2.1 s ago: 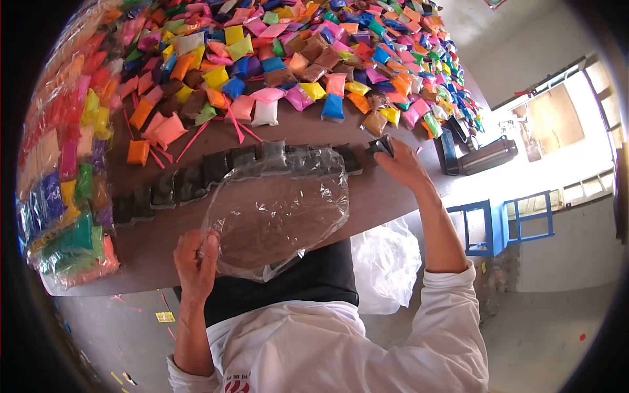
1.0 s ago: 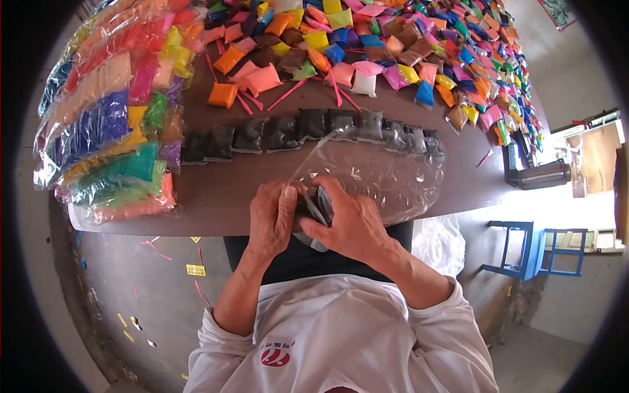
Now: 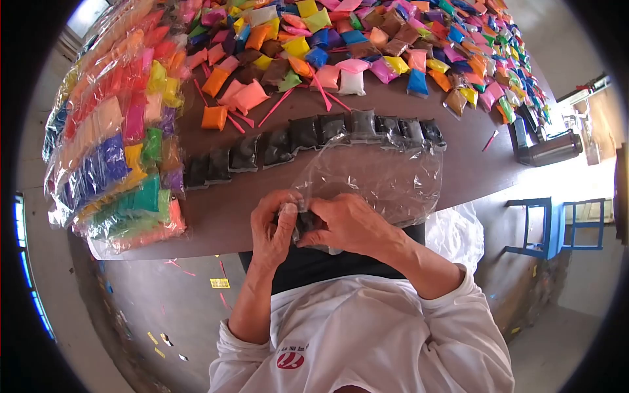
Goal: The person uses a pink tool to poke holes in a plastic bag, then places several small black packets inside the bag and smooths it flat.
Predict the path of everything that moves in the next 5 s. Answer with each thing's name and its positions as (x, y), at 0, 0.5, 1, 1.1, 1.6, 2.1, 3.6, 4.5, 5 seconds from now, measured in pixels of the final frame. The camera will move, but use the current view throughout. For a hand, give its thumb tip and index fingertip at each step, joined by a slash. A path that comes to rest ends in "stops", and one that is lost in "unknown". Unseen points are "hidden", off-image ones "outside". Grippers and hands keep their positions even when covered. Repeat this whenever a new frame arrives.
bunch of small black packets: (305, 222) (300, 217) (298, 216) (297, 215) (298, 218) (296, 220) (290, 217) (295, 215) (296, 217)
bunch of small black packets: (421, 133) (421, 133) (421, 133) (421, 133) (420, 130) (403, 125) (319, 217) (321, 216) (342, 217)
right hand: (305, 243)/(309, 212) (317, 234)/(312, 208) (353, 229)/(352, 207) (423, 166)/(421, 145) (442, 139)/(436, 115) (417, 149)/(414, 112) (324, 240)/(317, 187) (397, 147)/(386, 111) (387, 139)/(376, 100)

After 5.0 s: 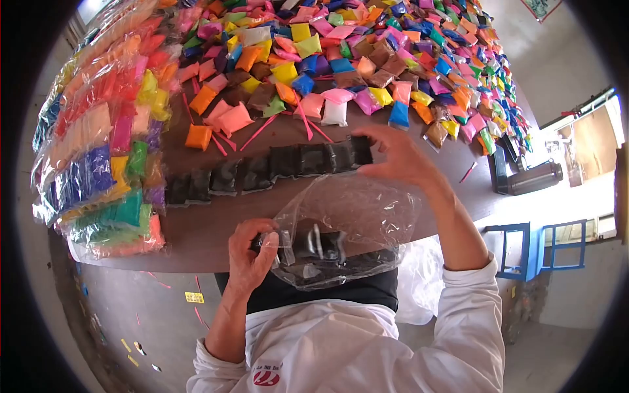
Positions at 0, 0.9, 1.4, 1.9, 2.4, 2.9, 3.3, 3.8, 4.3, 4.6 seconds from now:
clear plastic bag: (340, 230) (342, 233) (330, 233) (331, 232) (326, 227) (323, 227) (325, 227) (328, 226) (323, 228) (321, 233)
bunch of small black packets: (316, 246) (318, 247) (300, 249) (296, 243) (283, 243) stops
bunch of small black packets: (353, 153) (381, 234) (349, 238) (327, 235) (309, 233) (306, 233) (311, 236) (314, 238) stops
bunch of small black packets: (299, 160) (299, 160) (299, 160) (299, 160) (299, 160) (299, 160) (299, 160) (299, 160) (287, 156) (287, 140)
left hand: (274, 237)/(271, 234) (273, 233)/(272, 230) (268, 234)/(268, 229) (270, 234)/(268, 234) (260, 228)/(267, 227) stops
right hand: (364, 172)/(356, 134) (372, 248)/(370, 225) (344, 240)/(341, 229) (331, 232)/(322, 227) (300, 230)/(316, 229) (309, 226)/(316, 220) (312, 237)/(310, 217) (316, 149)/(313, 126) (297, 175)/(284, 132) (288, 159)/(276, 122)

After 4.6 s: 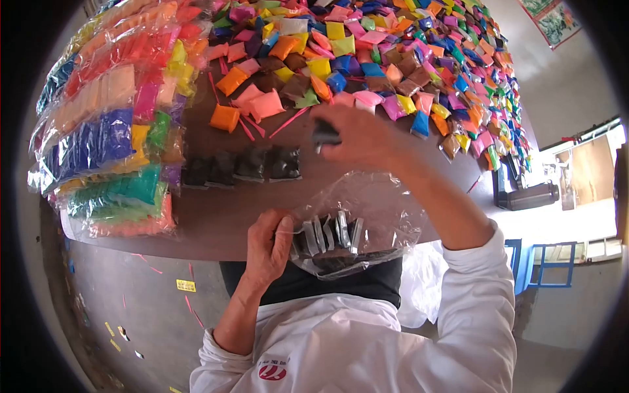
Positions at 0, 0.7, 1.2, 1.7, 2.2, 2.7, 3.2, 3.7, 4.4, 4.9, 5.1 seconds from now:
clear plastic bag: (352, 226) (360, 221) (359, 223) (360, 223) (359, 222) (359, 224) (350, 227) (346, 233) (335, 236) (350, 227) (354, 225)
bunch of small black packets: (326, 133) (370, 220) (367, 236) (368, 240) (368, 240) (369, 236) (369, 240) (369, 242) (362, 241) (370, 240) (371, 240)
bunch of small black packets: (267, 164) (267, 164) (267, 164) (267, 164) (267, 164) (267, 164) (267, 164) (262, 163) (242, 164) (339, 131) (411, 219)
right hand: (327, 151)/(318, 114) (362, 230)/(366, 213) (367, 229)/(369, 213) (365, 249)/(374, 220) (361, 250)/(372, 225) (365, 241)/(378, 231) (393, 206)/(391, 193) (282, 174)/(285, 144) (241, 180)/(248, 156) (325, 166)/(321, 124) (404, 238)/(395, 210)

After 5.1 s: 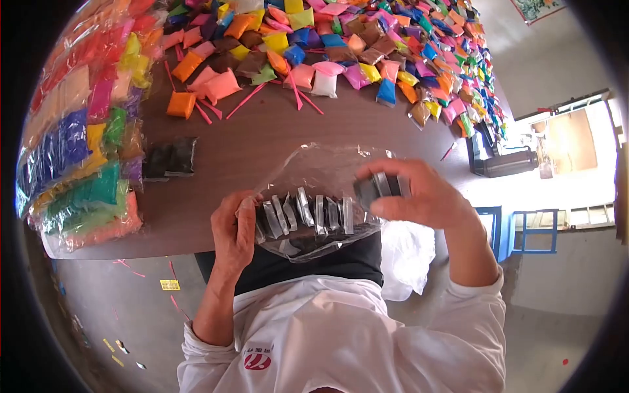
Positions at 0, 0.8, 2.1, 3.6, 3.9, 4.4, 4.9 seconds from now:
bunch of small black packets: (381, 189) (366, 206) (362, 212) (360, 212) stops
bunch of small black packets: (170, 159) (170, 159) (170, 159) (376, 95) (395, 192) (380, 197) (374, 195)
right hand: (374, 209)/(362, 180) (364, 215)/(366, 199) (227, 128)/(233, 119) (382, 98)/(359, 100) (396, 200)/(390, 182) (375, 200)/(380, 187) (376, 185)/(382, 183)

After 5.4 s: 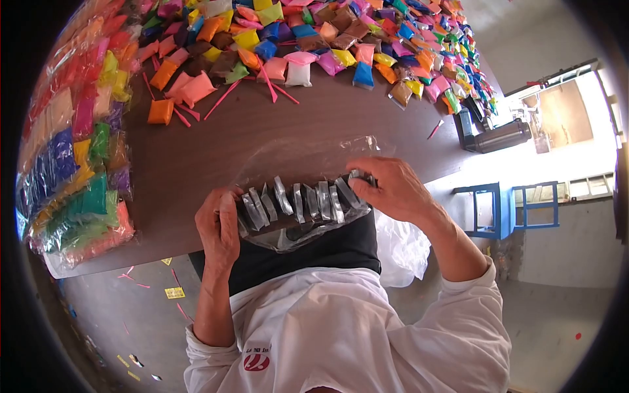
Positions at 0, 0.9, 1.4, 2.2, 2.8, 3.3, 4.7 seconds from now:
clear plastic bag: (305, 193) (303, 196) (303, 191) (307, 178) (303, 180) stops
bunch of small black packets: (316, 201) (317, 202) (316, 201) (319, 188) (317, 187) (317, 188) hidden
right hand: (355, 180)/(354, 167) (362, 182)/(361, 178) (369, 166)/(391, 127) (380, 182)/(359, 149) (370, 165)/(359, 148) (341, 215)/(335, 168) (287, 221)/(268, 175)

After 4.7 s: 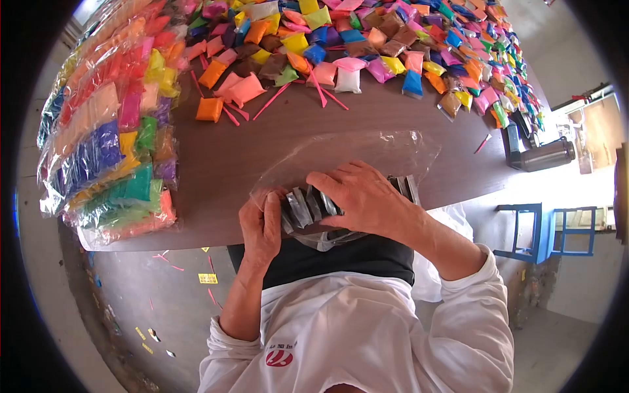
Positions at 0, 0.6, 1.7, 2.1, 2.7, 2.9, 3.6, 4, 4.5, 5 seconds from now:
clear plastic bag: (344, 187) (343, 186) (344, 194) (347, 195) (347, 192) (349, 193) (344, 197) (342, 179) (338, 156) (338, 158)
bunch of small black packets: (288, 214) (287, 219) (287, 219) (287, 219) (288, 218) (288, 218) (288, 217) (281, 197) (279, 182) (275, 186)
bunch of small black packets: (302, 206) (302, 217) (305, 217) (304, 217) (304, 217) (305, 219) (305, 216) (300, 195) (297, 182) (295, 189)
bunch of small black packets: (327, 201) hidden (335, 209) (330, 211) (330, 217) (335, 215) (334, 217) (324, 195) (320, 182) hidden
bunch of small black packets: (404, 190) (406, 191) hidden hidden hidden (406, 202) hidden hidden hidden (396, 171)
left hand: (271, 193)/(285, 196) (272, 194)/(284, 196) (272, 193)/(284, 197) (272, 193)/(284, 196) (271, 194)/(283, 197) (271, 193)/(283, 199) (271, 191)/(285, 197) (270, 173)/(280, 182) (267, 140)/(266, 148) (265, 139)/(266, 148)
right hand: (327, 226)/(313, 180) (314, 238)/(295, 196) (365, 212)/(367, 184) (329, 238)/(330, 183) (341, 218)/(342, 186) (405, 172)/(394, 169) (357, 255)/(347, 188) (339, 218)/(326, 181) (329, 179)/(327, 145) (295, 189)/(299, 173)

